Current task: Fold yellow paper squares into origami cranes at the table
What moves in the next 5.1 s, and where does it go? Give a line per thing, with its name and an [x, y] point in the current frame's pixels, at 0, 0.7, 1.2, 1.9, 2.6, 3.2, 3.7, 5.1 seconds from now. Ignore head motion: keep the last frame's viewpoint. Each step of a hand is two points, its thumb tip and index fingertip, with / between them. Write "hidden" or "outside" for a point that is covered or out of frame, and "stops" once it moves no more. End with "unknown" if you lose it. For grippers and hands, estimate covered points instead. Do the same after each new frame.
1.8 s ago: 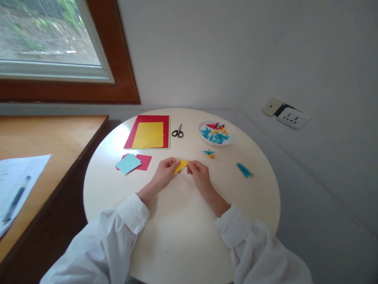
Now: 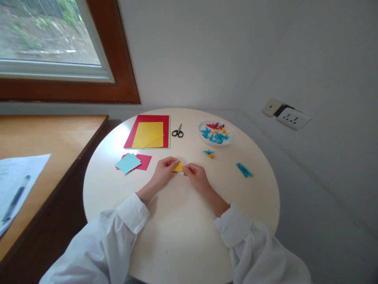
yellow origami paper crane: [179, 167] [186, 166] [190, 165] [191, 166] [189, 164] [190, 164] [191, 164] [192, 166]
left hand: [181, 161]/[180, 165] [181, 162]/[180, 164] [183, 165]/[184, 166] [184, 168]/[185, 169] [182, 164]/[181, 164] [182, 165]/[183, 166] [184, 167]/[184, 168] [184, 170]/[182, 169]
right hand: [183, 167]/[184, 174] [181, 169]/[180, 162] [184, 165]/[183, 165] [185, 164]/[186, 165] [184, 167]/[187, 164] [188, 163]/[190, 162] [188, 163]/[190, 163] [190, 164]/[190, 166]

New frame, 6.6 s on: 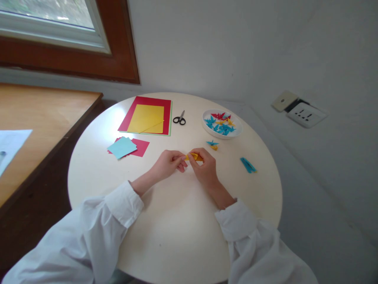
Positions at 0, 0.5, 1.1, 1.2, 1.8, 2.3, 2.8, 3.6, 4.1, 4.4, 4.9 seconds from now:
yellow origami paper crane: [194, 157] [193, 157] [194, 158] [194, 158] [192, 158] [192, 157] [190, 157] [185, 157] stops
left hand: [188, 158]/[187, 164] [187, 157]/[186, 165] [188, 158]/[186, 166] [188, 158]/[186, 166] [182, 162]/[182, 165] [187, 159]/[185, 166] [184, 159]/[183, 165] [187, 159]/[184, 150] [184, 153]/[184, 155] [181, 150]/[181, 154] [186, 155]/[185, 155]

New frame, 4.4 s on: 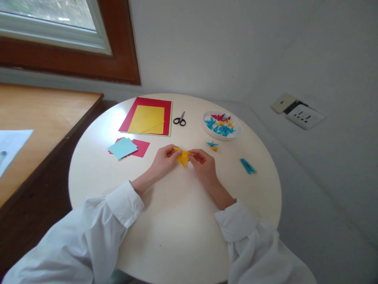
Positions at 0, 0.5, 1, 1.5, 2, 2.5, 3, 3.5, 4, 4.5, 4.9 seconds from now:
right hand: [189, 156]/[188, 153] [191, 157]/[188, 155] [188, 158]/[187, 156] [188, 157]/[188, 156] [187, 156]/[187, 157] [187, 157]/[189, 159] [186, 158]/[188, 160] [186, 159]/[188, 161] [185, 159]/[188, 161] [185, 158]/[189, 159] [185, 155]/[190, 155]

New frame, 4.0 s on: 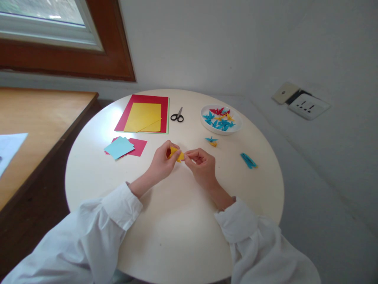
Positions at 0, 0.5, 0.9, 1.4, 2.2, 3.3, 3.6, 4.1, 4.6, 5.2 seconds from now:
left hand: [182, 151]/[177, 152] [181, 150]/[176, 152] [179, 148]/[174, 151] [180, 149]/[175, 151] [182, 152]/[181, 147] [185, 155]/[181, 159] [183, 155]/[179, 159] stops
right hand: [183, 157]/[186, 159] [183, 156]/[187, 157] [183, 153]/[189, 152] [181, 155]/[185, 146] stops

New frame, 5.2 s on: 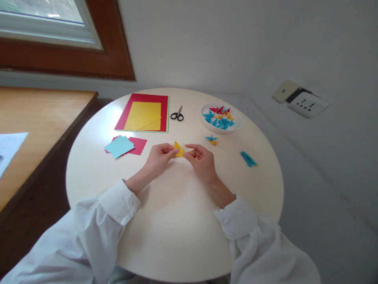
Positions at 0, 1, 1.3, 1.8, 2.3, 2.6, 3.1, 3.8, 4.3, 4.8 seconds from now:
right hand: [183, 154]/[185, 147] [187, 150]/[186, 146] [187, 150]/[187, 146] [185, 151]/[185, 148] [185, 151]/[183, 150] [185, 151]/[183, 152] [185, 151]/[182, 152] [184, 151]/[181, 153] [184, 151]/[180, 148] [186, 151]/[177, 146]

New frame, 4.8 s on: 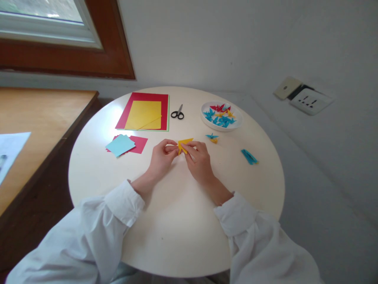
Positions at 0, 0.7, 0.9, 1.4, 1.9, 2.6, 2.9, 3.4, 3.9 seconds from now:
left hand: [182, 150]/[176, 146] [181, 150]/[177, 146] [181, 151]/[177, 146] [184, 151]/[177, 145] [185, 154]/[184, 147] [184, 152]/[184, 150] [180, 148]/[179, 148] [179, 150]/[180, 149] [181, 151]/[183, 151]
right hand: [187, 150]/[178, 145] [187, 149]/[180, 149] [186, 149]/[180, 149] [187, 149]/[184, 143] [186, 152]/[190, 134] [185, 150]/[187, 140] [189, 146]/[196, 139] [185, 151]/[184, 149] [188, 149]/[185, 150]

